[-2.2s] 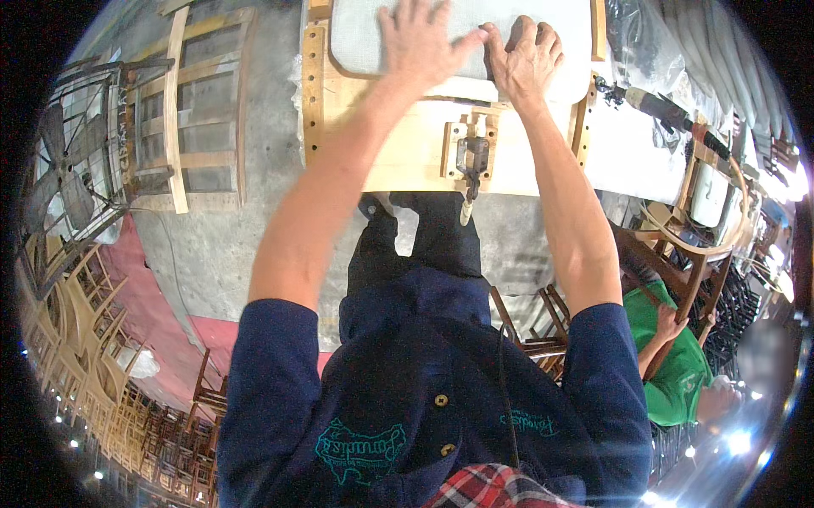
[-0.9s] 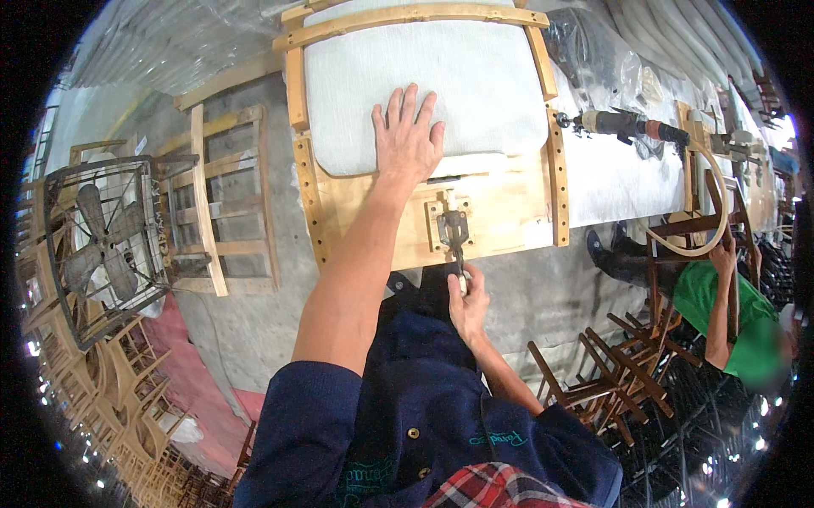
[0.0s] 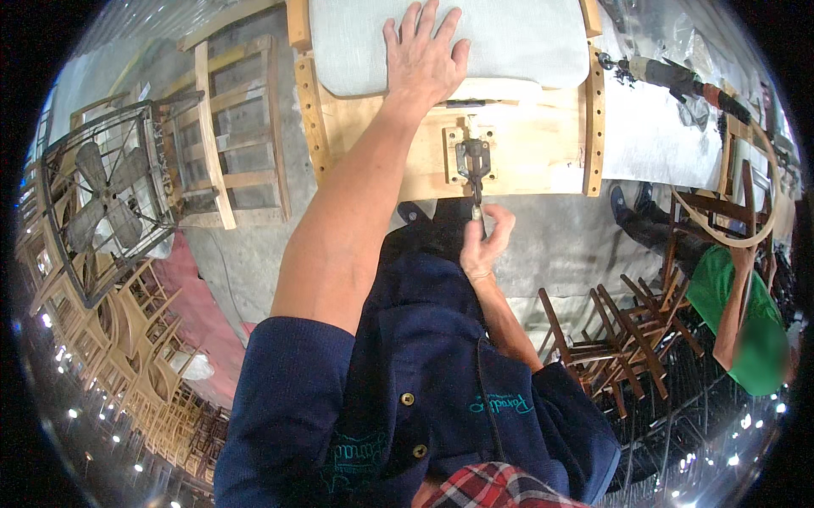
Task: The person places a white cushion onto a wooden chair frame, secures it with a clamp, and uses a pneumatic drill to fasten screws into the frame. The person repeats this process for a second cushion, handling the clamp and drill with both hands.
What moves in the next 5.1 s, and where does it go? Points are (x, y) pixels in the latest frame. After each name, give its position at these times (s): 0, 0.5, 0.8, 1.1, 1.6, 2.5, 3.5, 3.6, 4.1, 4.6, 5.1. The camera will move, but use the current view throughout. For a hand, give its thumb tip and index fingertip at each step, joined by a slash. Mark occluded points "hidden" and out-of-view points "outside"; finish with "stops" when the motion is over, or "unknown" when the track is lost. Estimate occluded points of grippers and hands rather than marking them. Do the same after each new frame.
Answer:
left hand: (465, 44)/(454, 10) (467, 44)/(456, 10) (467, 43)/(455, 9) (468, 43)/(456, 10) (464, 41)/(454, 8) (464, 42)/(453, 8) (467, 40)/(455, 7) (467, 41)/(454, 8) (470, 39)/(460, 7) (467, 18)/outside (452, 18)/outside
right hand: (465, 218)/(485, 203) (491, 215)/(478, 243) (493, 212)/(486, 235) (488, 221)/(489, 224) (461, 254)/(484, 207) (468, 232)/(506, 189) (487, 180)/(546, 137) (457, 147)/(519, 102) (442, 95)/(482, 60) (627, 100)/(634, 103) (637, 34)/(647, 32)

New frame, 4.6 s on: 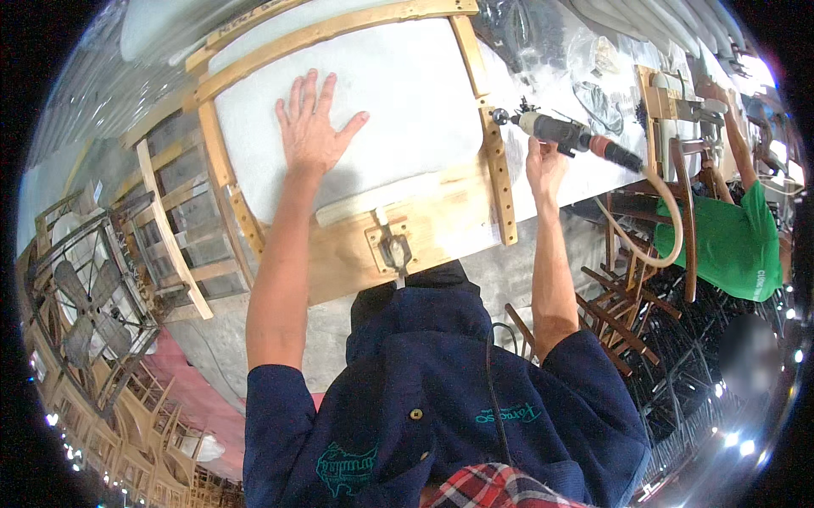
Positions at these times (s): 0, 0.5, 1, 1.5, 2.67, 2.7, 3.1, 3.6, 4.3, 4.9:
small black metal bracket: hidden hidden hidden hidden (353, 88) (350, 88) (347, 79) (346, 62) (323, 45) (319, 45)
left hand: (361, 115)/(331, 76) (348, 120)/(323, 84) (342, 126)/(315, 93) (355, 109)/(328, 82) (343, 113)/(320, 85) stops
right hand: (530, 138)/(538, 135) (533, 59)/(543, 50) (515, 60)/(517, 48) (565, 62)/(563, 64) (371, 98)/(371, 86) (375, 98)/(375, 85) (392, 86)/(388, 72) (343, 64)/(340, 56) (328, 43)/(349, 32) (381, 74)/(365, 65)

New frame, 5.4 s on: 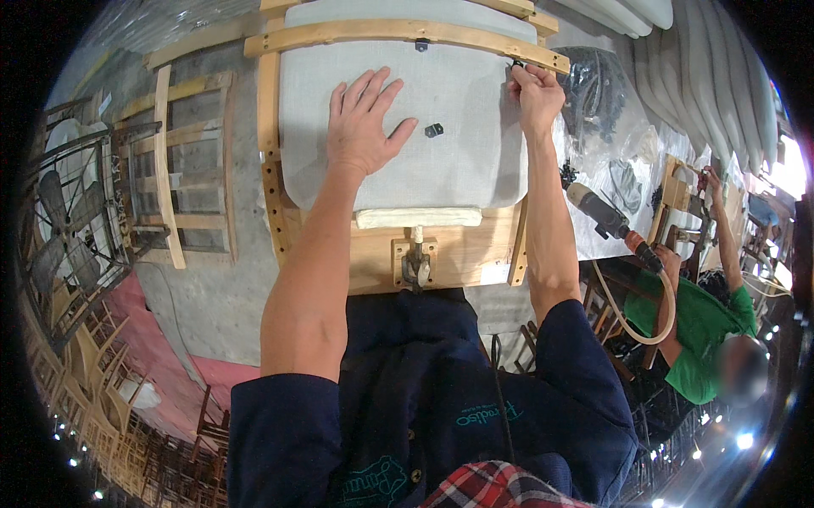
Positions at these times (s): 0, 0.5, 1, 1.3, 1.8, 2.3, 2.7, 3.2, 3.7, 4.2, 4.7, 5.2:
small black metal bracket: (434, 130) (434, 130) (434, 130) (434, 130) (371, 61) (326, 47) stops
right hand: (516, 67)/(516, 67) (512, 61)/(522, 65) (516, 61)/(524, 64) (481, 96)/(482, 94) (380, 57)/(384, 48) (332, 40)/(337, 32) (407, 81)/(418, 72) (569, 189)/(597, 184) (581, 171)/(602, 163) (548, 175)/(556, 169) (551, 184)/(553, 181) (557, 198)/(555, 191)

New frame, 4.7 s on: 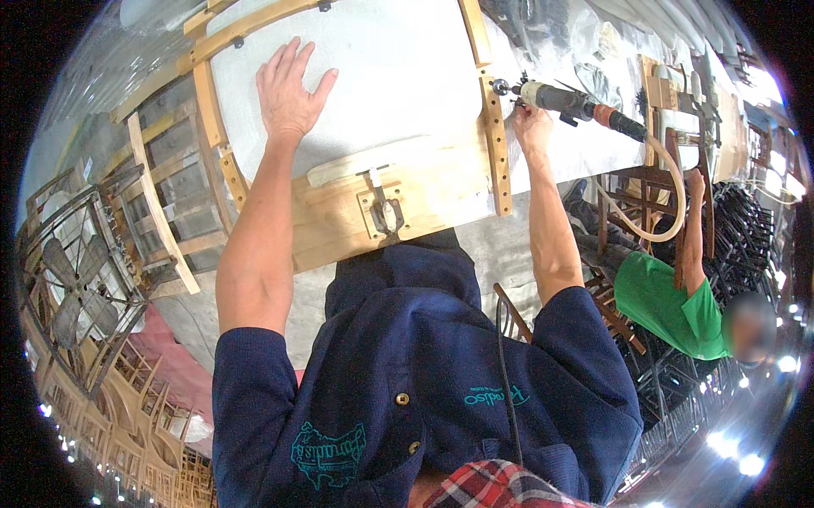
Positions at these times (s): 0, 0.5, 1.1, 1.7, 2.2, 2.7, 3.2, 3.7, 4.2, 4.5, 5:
pneumatic drill with hose: (565, 102) (565, 102) (565, 102) (565, 102) (598, 100) (626, 202) (578, 366) (531, 457) (586, 438) (582, 407) (570, 369)
small black screw: (523, 108) (525, 117) (361, 66) (343, 65) (350, 62) (355, 62) (362, 127) (354, 170) (343, 146) (365, 144) (376, 114)
small black screw: (523, 108) (524, 117) (360, 72) stops
left hand: (334, 72)/(310, 43) (335, 72)/(312, 44) (339, 71)/(315, 45) (334, 72)/(311, 47) (354, 66)/(343, 50) (348, 67)/(356, 55) (341, 139)/(357, 123) (337, 179)/(361, 171) (323, 162)/(341, 145) (343, 152)/(365, 139) (364, 118)/(381, 115)
right hand: (521, 107)/(523, 104) (530, 118)/(526, 112) (374, 74)/(368, 61) (534, 111)/(561, 107) (560, 71)/(580, 62) (627, 142)/(615, 121) (623, 185)/(604, 165) (621, 280)/(605, 258) (669, 248)/(655, 216) (639, 225)/(622, 192) (619, 195)/(613, 167)

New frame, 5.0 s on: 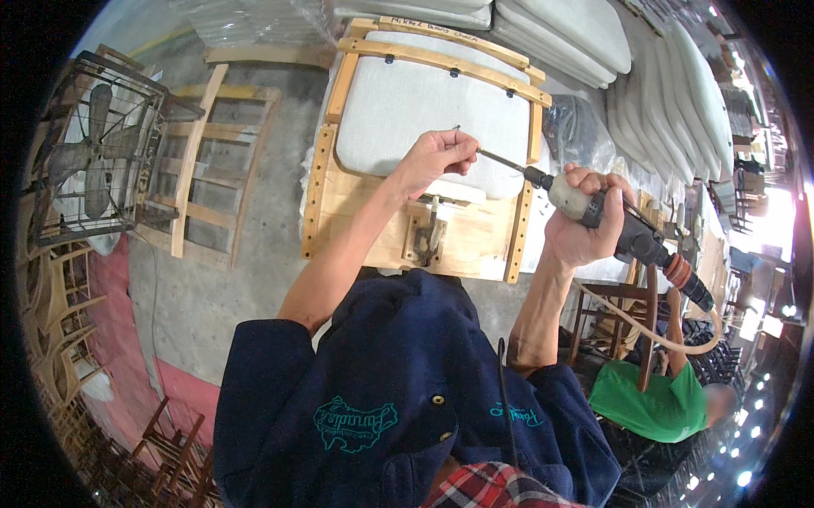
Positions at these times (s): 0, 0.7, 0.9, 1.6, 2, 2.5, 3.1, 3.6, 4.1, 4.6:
pneumatic drill with hose: (610, 220) (553, 87) (543, 72) (526, 61) stops
small black screw: (476, 149) (469, 77) (458, 63) (455, 67) (455, 69) stops
left hand: (473, 145)/(478, 151) (448, 83)/(447, 61) stops
right hand: (616, 195)/(613, 178) (531, 70)/(533, 69) (519, 56)/(525, 54) (501, 51)/(501, 47) (493, 53)/(482, 51) (496, 56)/(484, 51) (504, 67)/(490, 56) stops

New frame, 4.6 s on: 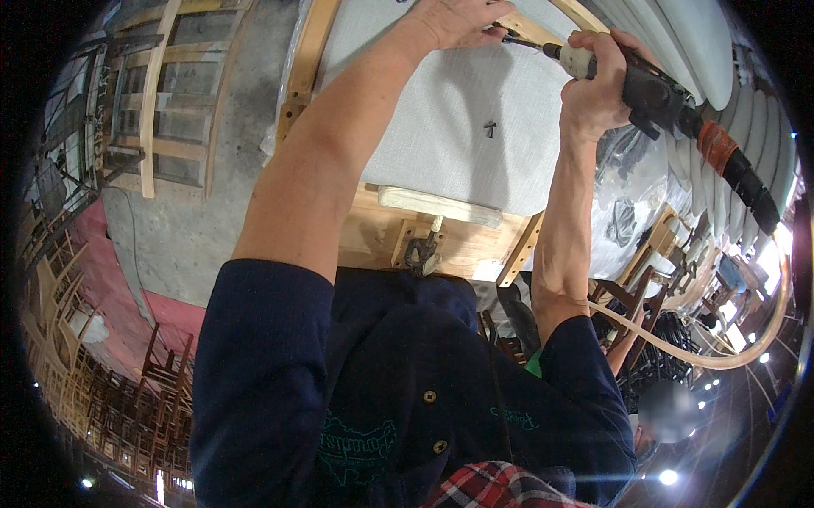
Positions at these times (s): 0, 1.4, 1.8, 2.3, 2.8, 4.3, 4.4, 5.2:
pneumatic drill with hose: (639, 86) (627, 59) (628, 61) (630, 56) (627, 53) (641, 265) (639, 269) (645, 294)
small black screw: (491, 131) (491, 131) (491, 131) (491, 131) (491, 131) (491, 131) (491, 131) (516, 136)
left hand: (492, 33)/(507, 8) (490, 31)/(507, 9) (495, 29)/(509, 10) (495, 29)/(512, 9) (492, 26)/(508, 8) (488, 73)/(500, 61) (482, 93)/(494, 83) (511, 139)/(513, 132)
right hand: (591, 55)/(575, 37) (583, 24)/(597, 15) (579, 23)/(599, 16) (582, 20)/(598, 15) (578, 20)/(592, 13) (623, 216)/(643, 211) (622, 222)/(642, 218) (650, 272)/(666, 253)

